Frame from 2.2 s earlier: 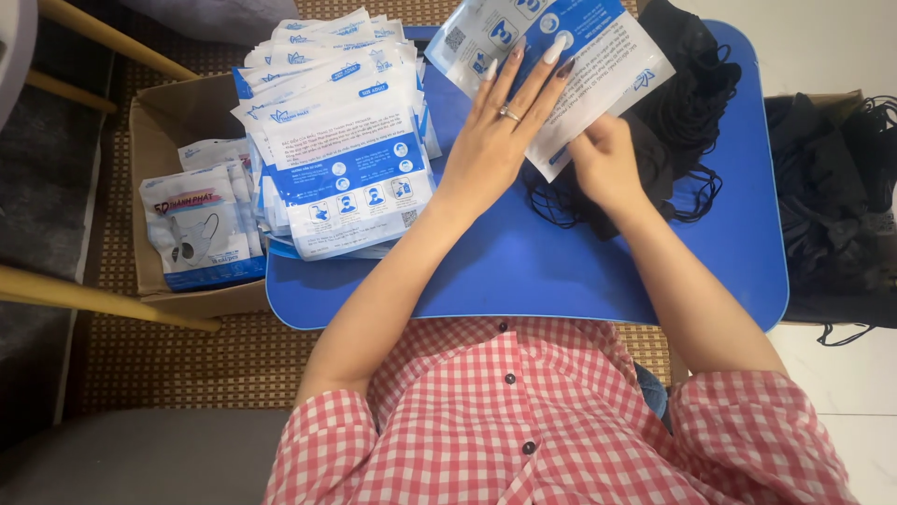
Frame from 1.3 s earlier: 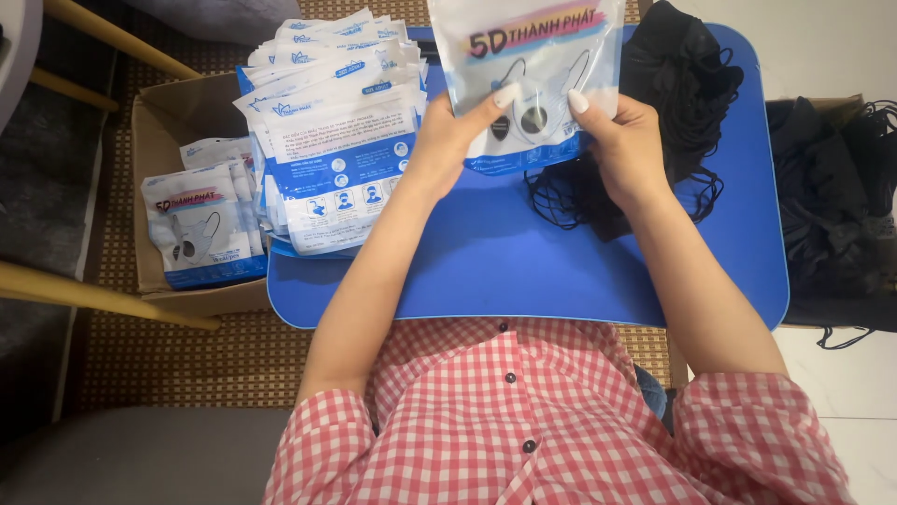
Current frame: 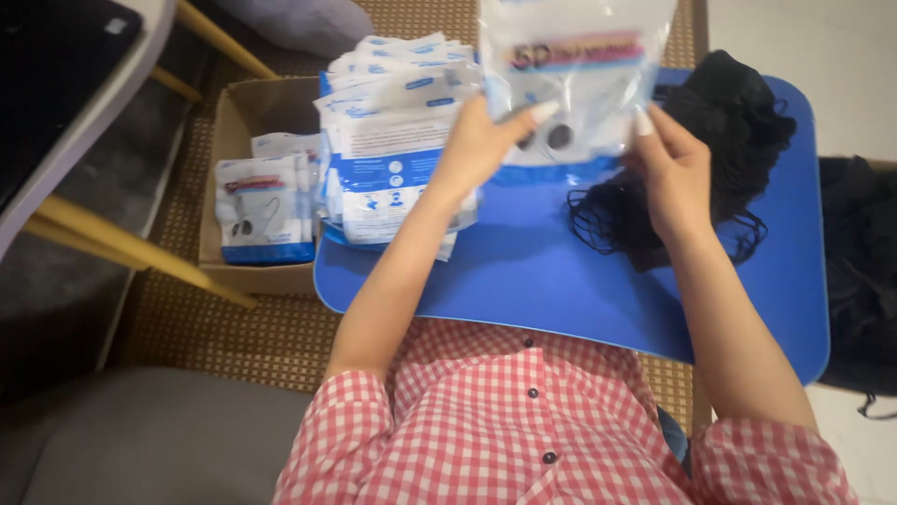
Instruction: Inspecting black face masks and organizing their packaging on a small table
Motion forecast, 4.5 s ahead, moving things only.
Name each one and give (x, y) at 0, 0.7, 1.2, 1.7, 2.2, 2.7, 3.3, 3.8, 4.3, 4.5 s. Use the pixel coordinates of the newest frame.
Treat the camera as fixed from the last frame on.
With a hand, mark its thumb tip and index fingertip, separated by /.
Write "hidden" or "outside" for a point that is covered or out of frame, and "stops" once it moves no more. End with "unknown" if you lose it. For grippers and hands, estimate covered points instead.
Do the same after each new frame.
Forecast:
white and blue 5D mask package: (568, 81) (249, 193) (269, 205) (272, 191) stops
stack of black face masks: (628, 213) (628, 213) (628, 213) (628, 213) (665, 198) (653, 185) (635, 40) (622, 78) (616, 130) (613, 145)
left hand: (541, 106)/(537, 91) (246, 183)/(180, 170) (315, 199)/(262, 172) (230, 151)/(174, 131) (508, 100)/(527, 59) (626, 180)/(630, 143) (568, 70)/(553, 63) (559, 97)/(526, 104) (564, 111)/(562, 88) (568, 117)/(575, 93)
right hand: (636, 118)/(630, 127) (645, 118)/(635, 86) (645, 120)/(636, 91) (831, 79)/(827, 62) (650, 190)/(707, 156) (638, 191)/(654, 154) (765, 81)/(752, 74) (632, 102)/(709, 43) (706, 89)/(731, 37) (651, 138)/(628, 115)

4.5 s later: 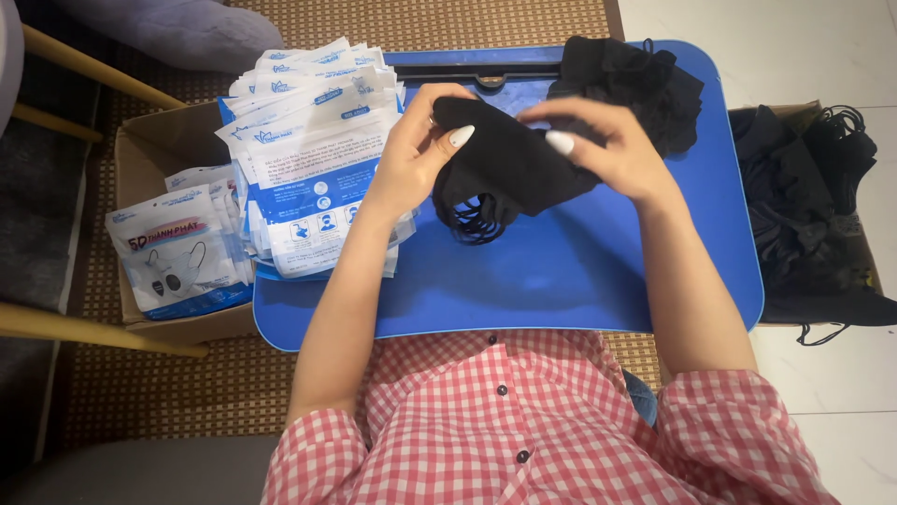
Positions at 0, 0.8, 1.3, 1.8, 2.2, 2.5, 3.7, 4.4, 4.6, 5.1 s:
stack of black face masks: (502, 159) (445, 86) (464, 84) (458, 71) (484, 117) (460, 134) (498, 129) (493, 146) (491, 133) (496, 148)
small bunch of black face masks: hidden (582, 80) (620, 74) (614, 75) (614, 77) (602, 85) (617, 104) stops
left hand: (468, 128)/(471, 101) (405, 85)/(396, 64) (417, 89)/(415, 64) (422, 105)/(461, 94) (443, 110)/(448, 88) (397, 97)/(413, 99) (504, 157)/(499, 110) (500, 146)/(493, 127) (495, 142)/(491, 125) (501, 166)/(508, 124)
right hand: (554, 135)/(529, 114) (629, 51)/(613, 67) (655, 47)/(638, 55) (656, 52)/(641, 52) (661, 47)/(648, 66) (662, 47)/(647, 71) (498, 147)/(506, 78) (527, 122)/(534, 115) (530, 119)/(541, 88) (471, 187)/(495, 110)

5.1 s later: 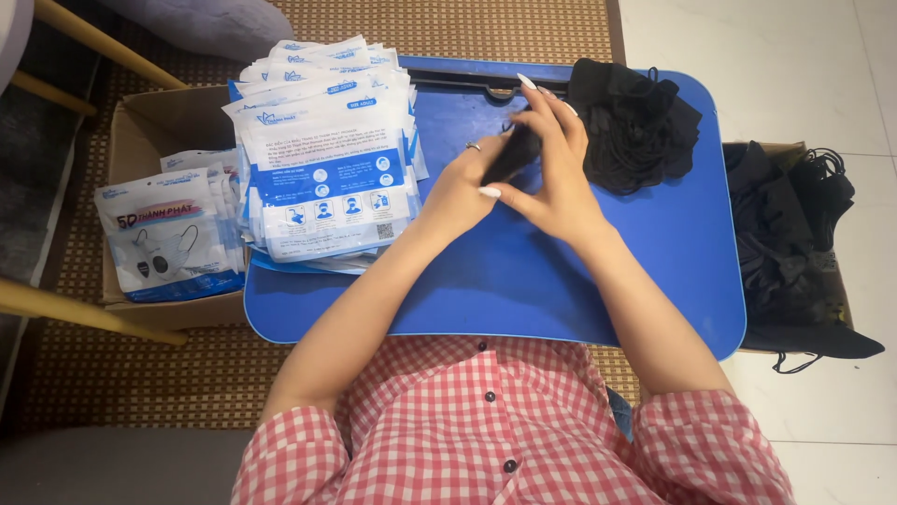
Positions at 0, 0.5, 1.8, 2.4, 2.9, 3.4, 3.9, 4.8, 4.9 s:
stack of black face masks: (513, 154) (514, 144) (508, 134) (480, 109) (484, 104) (501, 95) (496, 96) (507, 98) (518, 94)
left hand: (511, 173)/(521, 134) (516, 174)/(516, 133) (503, 119)/(500, 142) (461, 106)/(457, 98) (487, 128)/(484, 99) (482, 126)/(505, 113) (477, 120)/(495, 102) (491, 132)/(515, 135) (489, 130)/(511, 115)
right hand: (485, 190)/(513, 118) (489, 179)/(519, 107) (516, 163)/(525, 137) (569, 114)/(567, 105) (488, 173)/(505, 107) (496, 166)/(526, 97) (506, 158)/(527, 99) (512, 160)/(533, 95) (534, 146)/(543, 95)

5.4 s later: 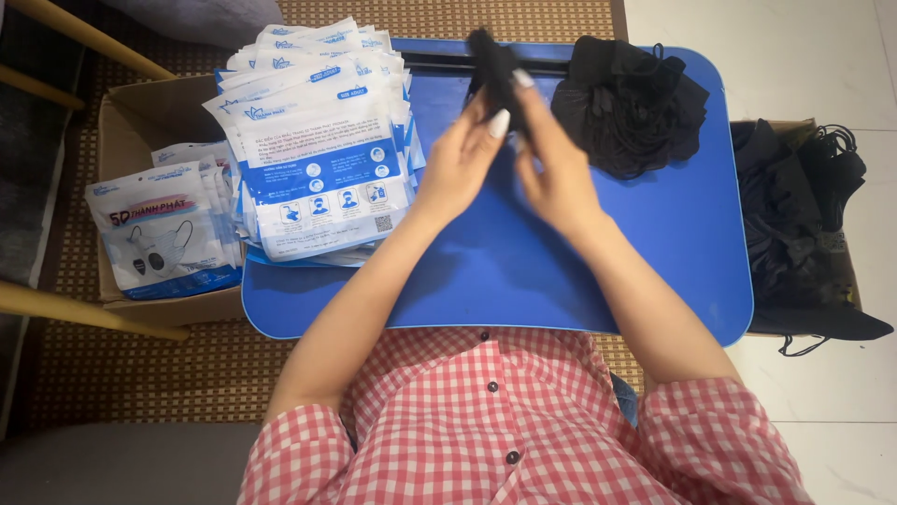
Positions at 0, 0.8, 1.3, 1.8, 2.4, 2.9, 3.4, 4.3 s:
left hand: (498, 122)/(493, 84) (481, 112)/(497, 90) (482, 113)/(498, 92) (484, 114)/(498, 91) (478, 111)/(495, 97) (478, 112)/(492, 91) (478, 112)/(496, 102) (488, 116)/(494, 93)
right hand: (528, 138)/(527, 85) (500, 150)/(526, 77) (502, 148)/(528, 75) (501, 149)/(531, 73) (574, 108)/(595, 51) (557, 113)/(587, 55) (551, 118)/(587, 57) (499, 150)/(539, 68)

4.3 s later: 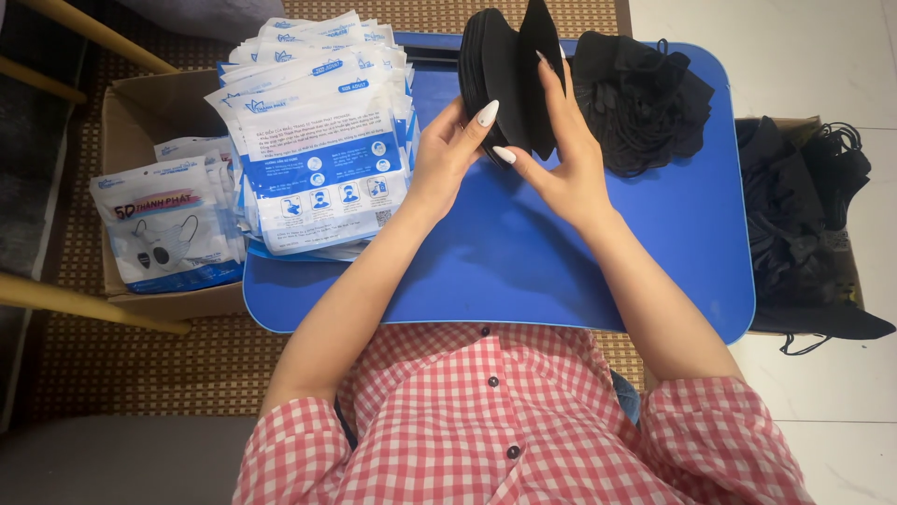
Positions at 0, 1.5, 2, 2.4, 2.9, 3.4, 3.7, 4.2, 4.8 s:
left hand: (491, 111)/(497, 88) (486, 108)/(502, 98) (486, 108)/(499, 109) (486, 107)/(495, 120) (482, 107)/(496, 110) (482, 107)/(497, 109) (481, 105)/(496, 108) (477, 103)/(498, 93) (480, 99)/(488, 80)
right hand: (502, 145)/(543, 62) (514, 136)/(541, 77) (544, 130)/(528, 89) (545, 118)/(538, 78) (541, 121)/(548, 67) (536, 125)/(553, 68) (567, 116)/(582, 64) (539, 123)/(547, 73) (515, 141)/(549, 66)

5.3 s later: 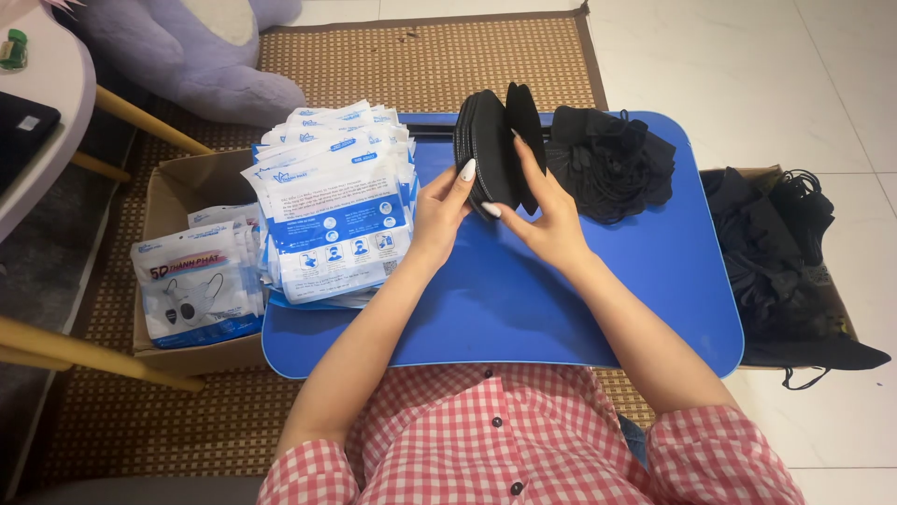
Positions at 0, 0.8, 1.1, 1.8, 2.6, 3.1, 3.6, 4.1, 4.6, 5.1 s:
right hand: (492, 203)/(519, 137) (541, 183)/(545, 139) (547, 179)/(570, 135) (514, 193)/(535, 141) (546, 182)/(546, 138) (541, 181)/(552, 136) (525, 187)/(553, 134) (495, 211)/(553, 133) (544, 188)/(541, 141) (535, 182)/(527, 145)

